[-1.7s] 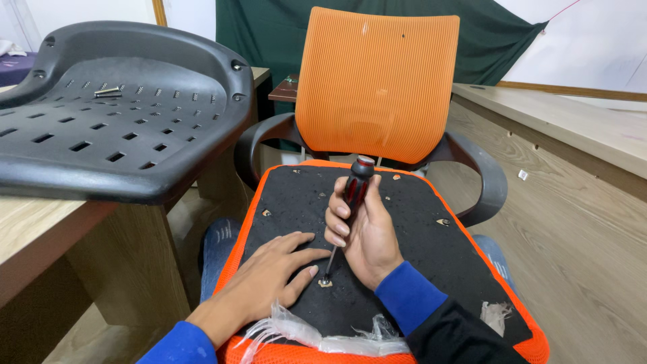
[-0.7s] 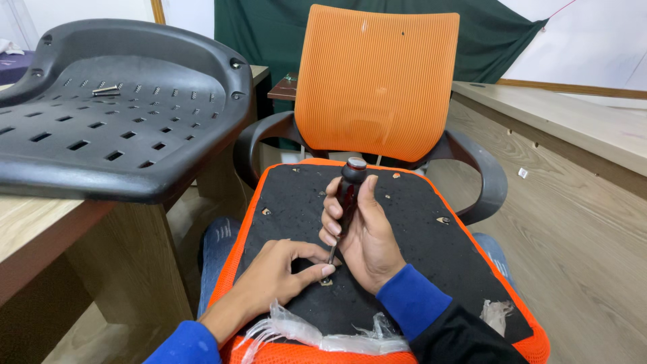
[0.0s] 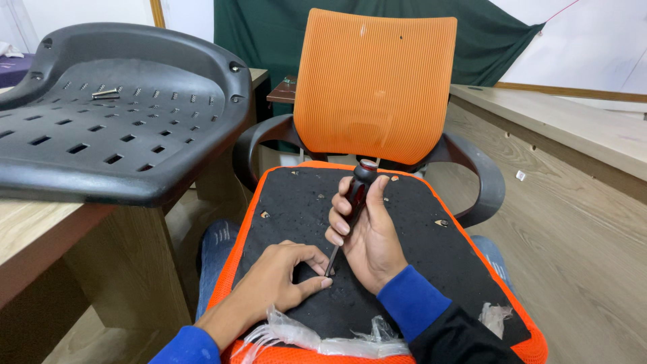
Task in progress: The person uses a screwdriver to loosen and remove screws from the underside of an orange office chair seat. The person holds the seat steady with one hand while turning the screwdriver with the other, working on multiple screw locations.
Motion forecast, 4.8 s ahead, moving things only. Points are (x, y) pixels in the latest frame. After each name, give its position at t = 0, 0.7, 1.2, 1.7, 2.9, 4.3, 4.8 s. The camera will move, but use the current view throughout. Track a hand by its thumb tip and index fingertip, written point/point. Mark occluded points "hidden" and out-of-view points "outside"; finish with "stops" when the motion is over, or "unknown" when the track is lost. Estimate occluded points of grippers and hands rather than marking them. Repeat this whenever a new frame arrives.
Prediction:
left hand: (327, 284)/(325, 270) (327, 287)/(319, 276) (326, 289)/(318, 279) (328, 308)/(324, 255) (318, 258)/(307, 228) stops
right hand: (388, 176)/(345, 191) (389, 178)/(346, 189) (382, 166)/(346, 183) (370, 173)/(334, 197) (383, 178)/(343, 192) stops

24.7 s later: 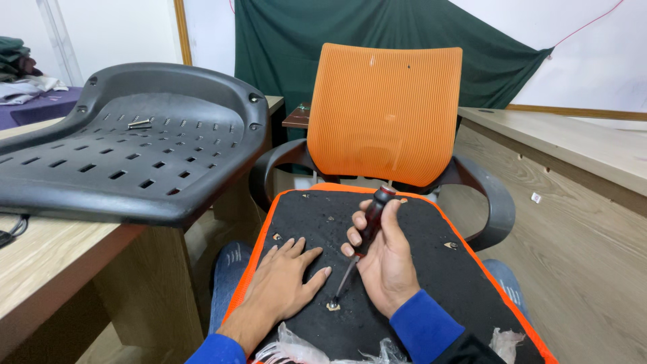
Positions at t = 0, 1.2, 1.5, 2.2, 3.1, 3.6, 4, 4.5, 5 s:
right hand: (402, 201)/(365, 212) (401, 201)/(365, 212) (402, 202)/(365, 213) (406, 203)/(372, 212) (410, 199)/(366, 213) (407, 201)/(372, 212) (412, 205)/(371, 215) (411, 198)/(373, 215) (413, 214)/(380, 223)

